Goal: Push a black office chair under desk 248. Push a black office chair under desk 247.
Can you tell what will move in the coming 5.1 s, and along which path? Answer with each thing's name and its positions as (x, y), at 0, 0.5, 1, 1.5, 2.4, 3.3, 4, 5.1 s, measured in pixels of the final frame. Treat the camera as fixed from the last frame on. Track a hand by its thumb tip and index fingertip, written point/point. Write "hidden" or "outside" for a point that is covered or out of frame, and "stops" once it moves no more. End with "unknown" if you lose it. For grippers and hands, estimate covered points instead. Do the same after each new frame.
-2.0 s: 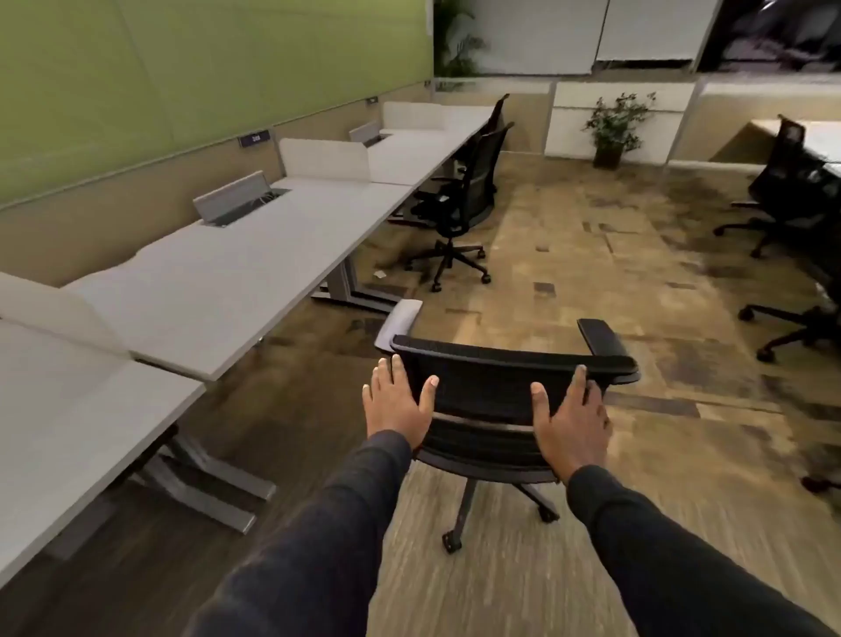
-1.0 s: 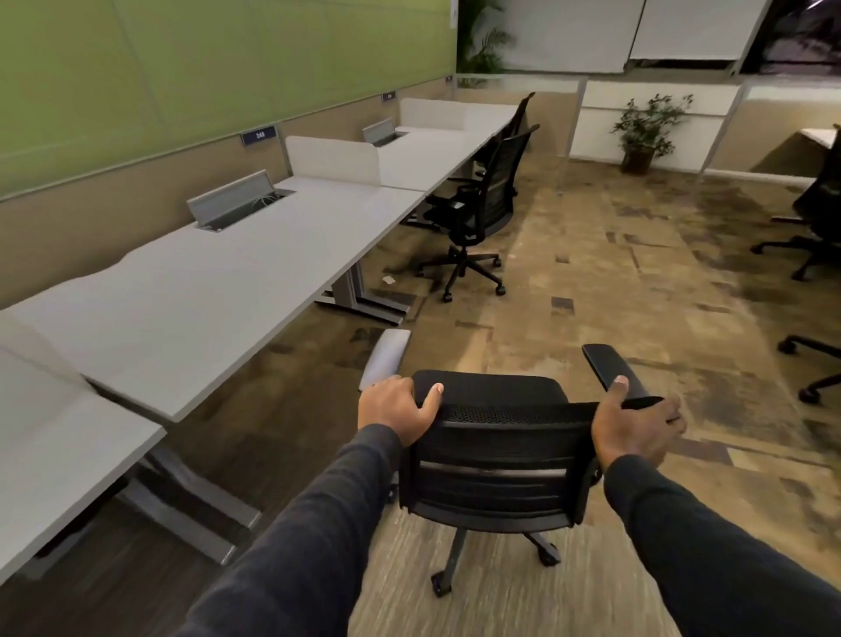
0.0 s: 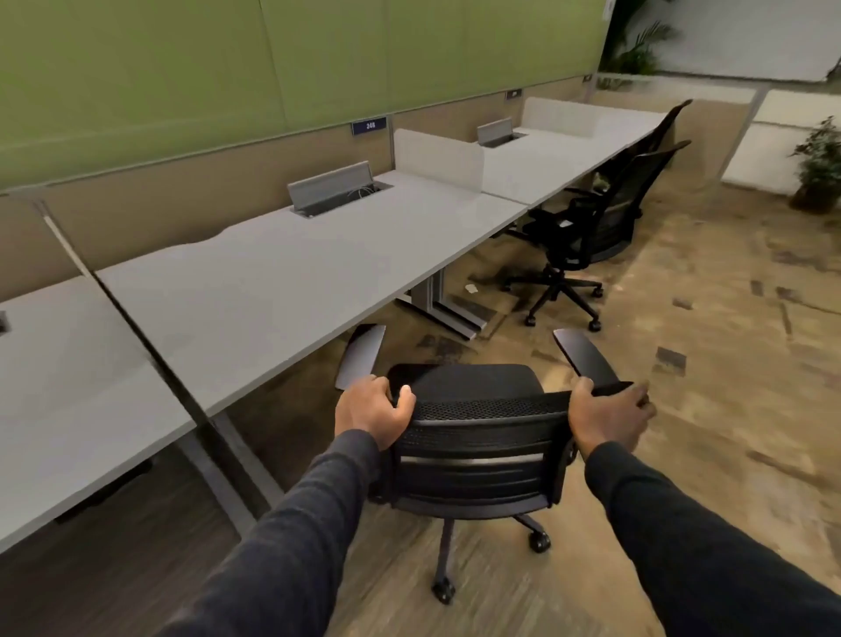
black mesh-back office chair: (473, 440) (400, 378) (367, 340) (373, 319) (385, 316) (377, 375) stops
left hand: (407, 386)/(389, 410) (336, 337)/(326, 360) (308, 312)/(299, 333) (335, 285)/(319, 309) (352, 280)/(333, 301) (265, 349)/(239, 360) outside unknown
right hand: (587, 381)/(643, 386) (480, 313)/(523, 306) (421, 271)/(453, 259) (416, 249)/(432, 238) (429, 241)/(441, 235) (326, 304)/(344, 288) outside unknown

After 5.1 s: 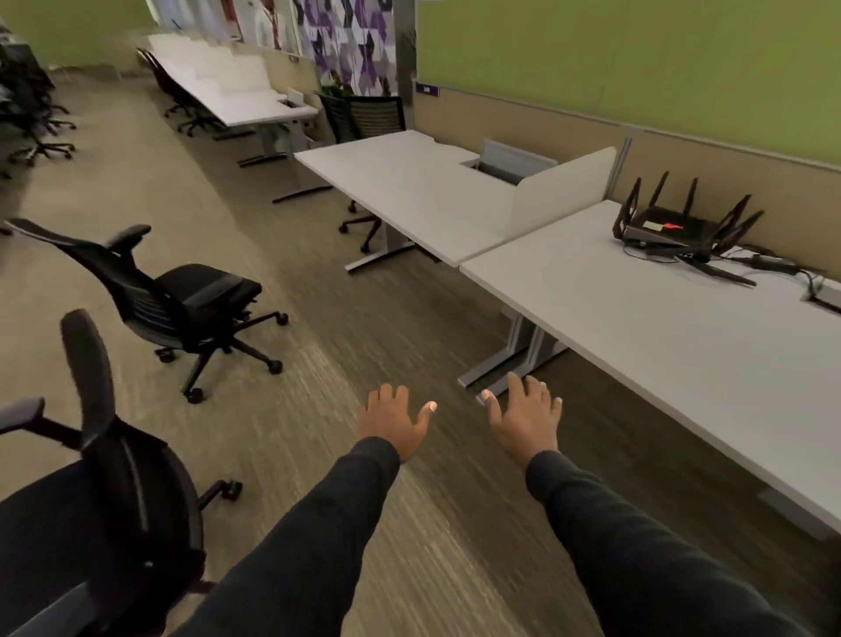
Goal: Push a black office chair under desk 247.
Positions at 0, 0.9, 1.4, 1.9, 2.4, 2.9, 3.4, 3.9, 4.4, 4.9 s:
black mesh-back office chair: (105, 512) (105, 512) (93, 501) (98, 485) (139, 478) (216, 442) (306, 426) (366, 435) (379, 458) (387, 484)
left hand: (429, 403)/(403, 397) (148, 375)/(120, 375) (126, 388)/(71, 396) (147, 390)/(104, 386) (196, 401)/(156, 384) (269, 406)/(247, 372) (336, 444)/(338, 391) (318, 501)/(365, 448) (301, 489)/(339, 457) (294, 478)/(334, 433)
right hand: (488, 393)/(511, 376) (202, 374)/(228, 357) (102, 375)/(120, 355) (99, 374)/(95, 361) (155, 379)/(154, 362) (242, 370)/(248, 360) (335, 376)/(348, 369) (375, 424)/(394, 427) (355, 438)/(371, 462) (363, 448)/(369, 490)

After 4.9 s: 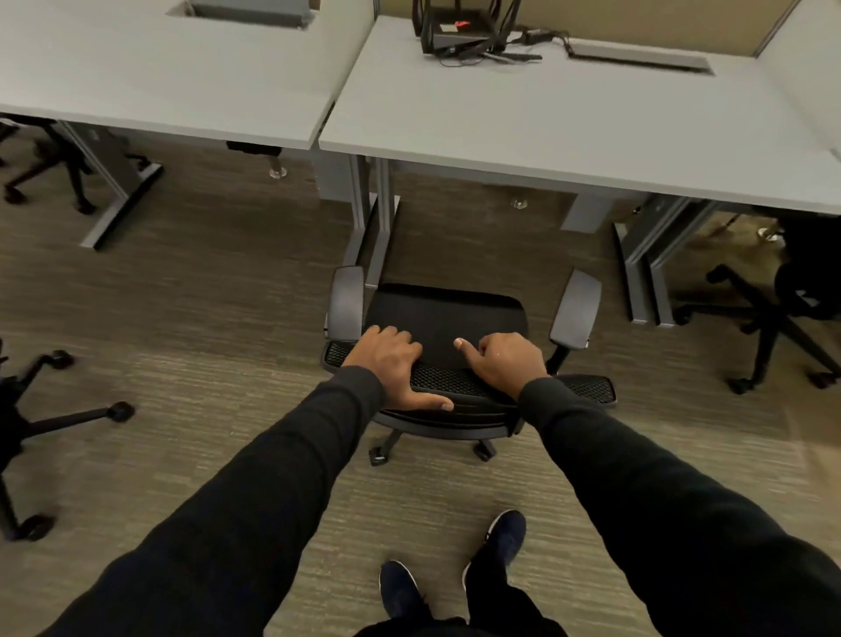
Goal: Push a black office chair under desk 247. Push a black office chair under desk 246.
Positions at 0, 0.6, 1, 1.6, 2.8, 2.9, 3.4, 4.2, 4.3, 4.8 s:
black mesh-back office chair: (449, 368) (500, 344) (524, 318) (525, 280) (506, 236) (506, 239) (499, 234) stops
left hand: (452, 403)/(409, 356) (512, 354)/(462, 320) (552, 311)/(497, 288) (565, 243)/(513, 231) (528, 164)/(489, 163) (528, 165)/(489, 164) (515, 174)/(493, 149) (375, 266)/(349, 223) (336, 269)/(308, 225) (8, 307)/outside
right hand: (456, 341)/(483, 368) (546, 313)/(567, 338) (579, 274)/(597, 298) (584, 213)/(599, 236) (552, 141)/(564, 164) (554, 141)/(565, 165) (528, 166)/(550, 159) (389, 240)/(418, 221) (350, 241)/(382, 220) (6, 271)/(65, 243)

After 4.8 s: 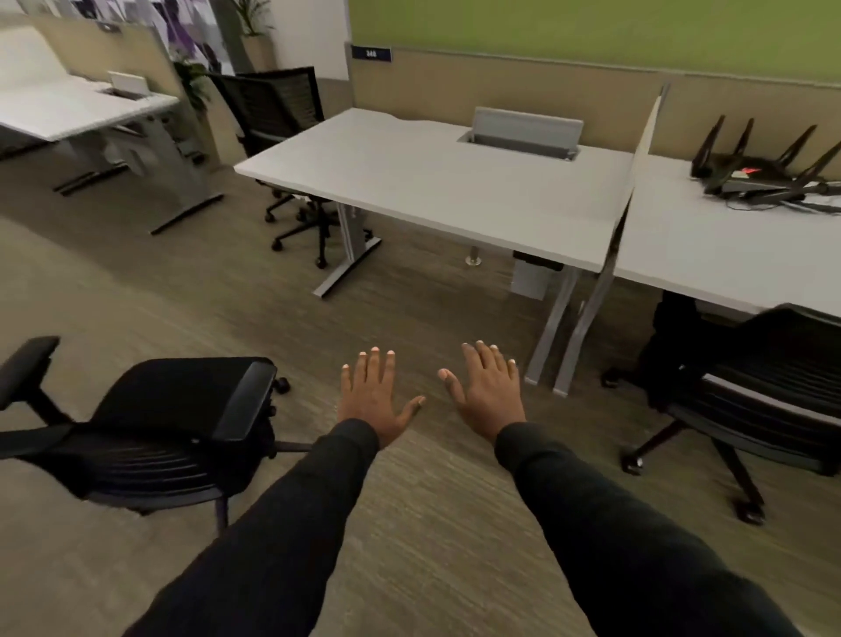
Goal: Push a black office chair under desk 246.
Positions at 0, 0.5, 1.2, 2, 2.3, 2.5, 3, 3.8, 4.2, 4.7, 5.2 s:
black mesh-back office chair: (164, 433) (164, 433) (143, 439) (134, 434) (165, 408) (199, 390) (275, 342) (358, 290) (374, 278) (382, 273) (395, 277)
left hand: (421, 395)/(387, 351) (247, 362)/(214, 336) outside outside outside (41, 345)/outside (169, 288)/(113, 282) (289, 212)/(272, 211) (318, 197)/(301, 195) (334, 188)/(316, 180) (346, 188)/(328, 188)
right hand: (443, 370)/(466, 346) (276, 348)/(303, 328) (52, 369)/(86, 349) outside (44, 411)/(34, 373) (100, 379)/(92, 346) (215, 312)/(218, 288) (331, 241)/(352, 226) (341, 211)/(372, 202) (355, 203)/(383, 206) (392, 221)/(399, 213)

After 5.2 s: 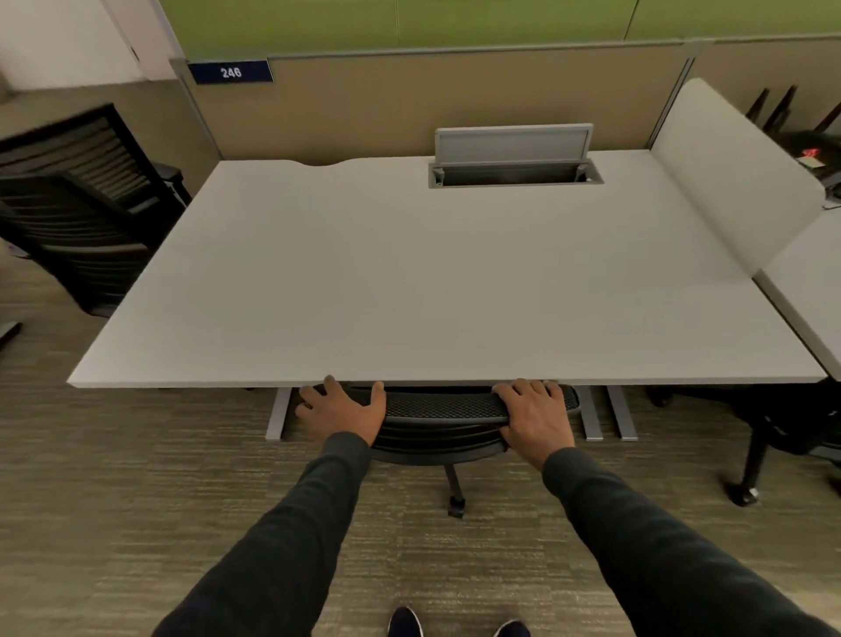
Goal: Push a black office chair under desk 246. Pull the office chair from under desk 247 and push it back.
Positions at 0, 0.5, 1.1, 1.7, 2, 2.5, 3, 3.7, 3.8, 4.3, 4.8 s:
black mesh-back office chair: (795, 420) (795, 420) (795, 420) (795, 420) (795, 420) (795, 420) (795, 420) (795, 420) (795, 420) outside outside
black mesh-back office chair: (436, 423) (441, 426) (509, 413) stops
left hand: (379, 385)/(328, 385) (386, 391)/(335, 392) (394, 385)/(348, 380) (409, 385)/(359, 365) (505, 383)/(455, 349) (797, 455)/(715, 403) outside outside outside outside outside
right hand: (500, 422)/(496, 396) (504, 430)/(502, 404) (492, 426)/(516, 362) (495, 425)/(524, 367) (567, 417)/(599, 374) outside outside outside outside outside outside

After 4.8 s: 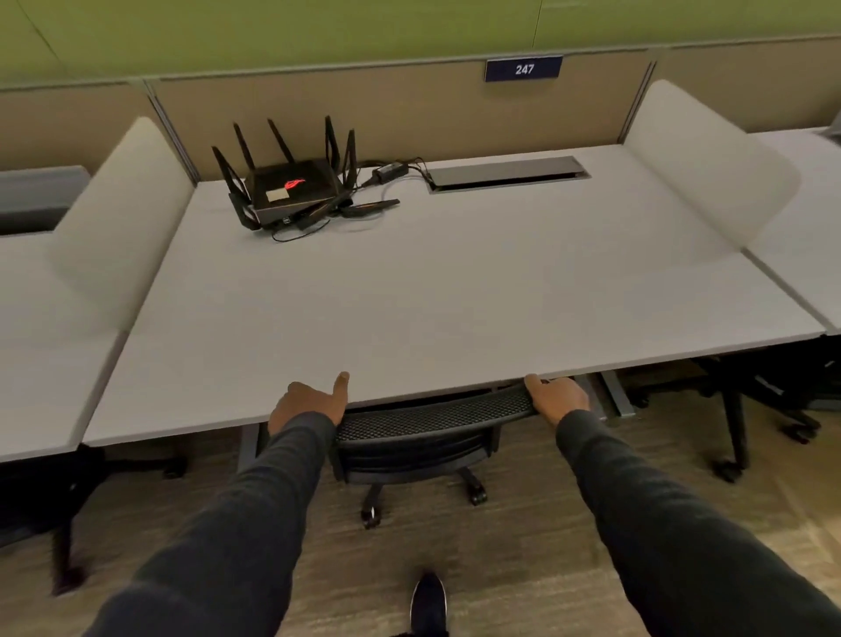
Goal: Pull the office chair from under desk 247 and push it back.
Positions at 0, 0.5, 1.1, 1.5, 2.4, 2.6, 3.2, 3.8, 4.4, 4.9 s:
black mesh-back office chair: (788, 374) (788, 374) (788, 374) (788, 374) (788, 374) (788, 374) (788, 374) (788, 374) outside outside
black mesh-back office chair: (420, 440) (443, 442) (467, 430) (467, 431) (480, 419) stops
left hand: (348, 374)/(301, 399) (405, 387)/(343, 405) (434, 355)/(372, 374) (442, 360)/(389, 382) (727, 341)/(653, 336) (775, 331)/(701, 328) outside/(830, 296) outside outside outside
right hand: (529, 377)/(543, 402) (576, 377)/(586, 401) (611, 360)/(618, 387) (609, 358)/(617, 388) (829, 372)/(816, 383) outside outside outside outside outside

